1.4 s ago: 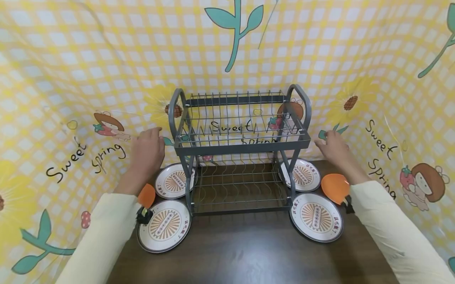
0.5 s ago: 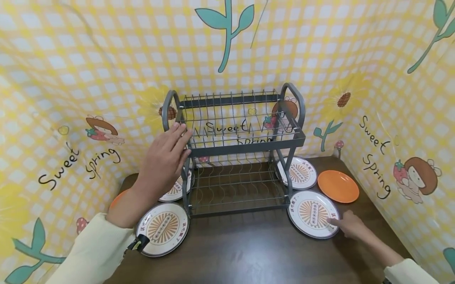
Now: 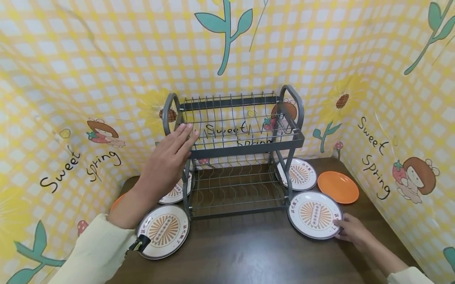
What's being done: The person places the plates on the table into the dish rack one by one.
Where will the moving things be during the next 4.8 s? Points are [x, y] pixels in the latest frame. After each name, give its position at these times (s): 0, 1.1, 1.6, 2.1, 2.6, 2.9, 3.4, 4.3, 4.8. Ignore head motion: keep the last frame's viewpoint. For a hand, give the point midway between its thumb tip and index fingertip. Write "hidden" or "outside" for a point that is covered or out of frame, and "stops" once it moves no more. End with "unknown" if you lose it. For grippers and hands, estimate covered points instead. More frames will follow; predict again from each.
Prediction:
white plate with orange sunburst: [316, 215] [342, 169] [351, 146] [356, 126] [358, 116] [357, 111] [357, 96] [327, 79] [304, 83]
right hand: [325, 219] [354, 175] [364, 152] [371, 133] [373, 123] [372, 117] [371, 104] [339, 87] [313, 87]

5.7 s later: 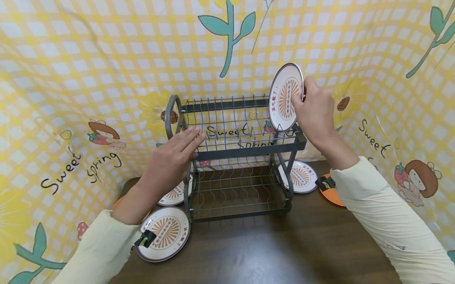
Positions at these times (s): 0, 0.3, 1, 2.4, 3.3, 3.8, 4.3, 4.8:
right hand: [291, 95] [291, 95] [294, 96] [290, 143] stops

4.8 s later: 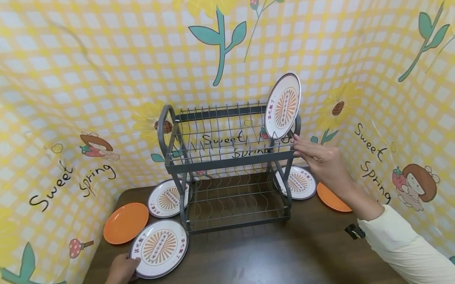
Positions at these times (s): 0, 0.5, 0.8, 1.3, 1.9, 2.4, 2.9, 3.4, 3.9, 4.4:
white plate with orange sunburst: [159, 248] [153, 244] [145, 236] [134, 220] [141, 201] [150, 185] [166, 173] [184, 166] [214, 160] [226, 159]
left hand: [129, 258] [122, 249] [110, 241] [97, 222] [103, 202] [112, 183] [131, 174] [149, 165] [176, 159] [187, 158]
right hand: [283, 150] [283, 150] [283, 150] [283, 151] [284, 150] [284, 149] [285, 149] [293, 139] [252, 150] [247, 156]

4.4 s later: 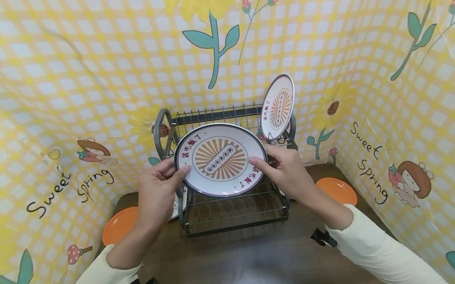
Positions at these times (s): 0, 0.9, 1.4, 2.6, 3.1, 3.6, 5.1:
white plate with orange sunburst: [220, 160] [262, 120] [273, 92] [261, 98] [258, 106] [261, 107] [263, 108]
left hand: [183, 160] [184, 150] [186, 154] [183, 153] stops
right hand: [242, 157] [279, 132] [287, 105] [263, 100] [262, 106] [267, 107] [268, 100]

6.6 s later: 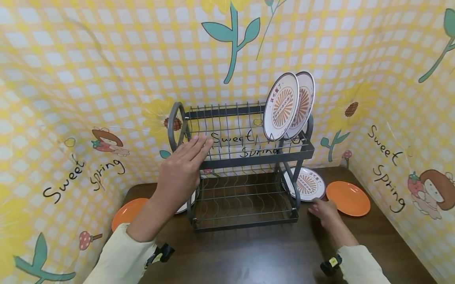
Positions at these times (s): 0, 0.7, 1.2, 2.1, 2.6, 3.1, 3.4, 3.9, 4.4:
white plate with orange sunburst: [304, 185] [306, 185] [305, 185] [319, 182] [331, 180] [342, 184] [344, 187] [330, 198] [306, 202]

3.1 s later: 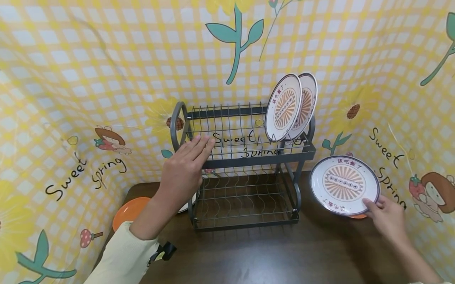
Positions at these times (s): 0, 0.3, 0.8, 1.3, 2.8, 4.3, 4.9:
white plate with orange sunburst: [344, 185] [346, 188] [332, 199] [310, 202] [295, 83] [270, 105] [267, 109]
right hand: [355, 197] [359, 199] [345, 206] [327, 207] [305, 109] [271, 107] [269, 109]

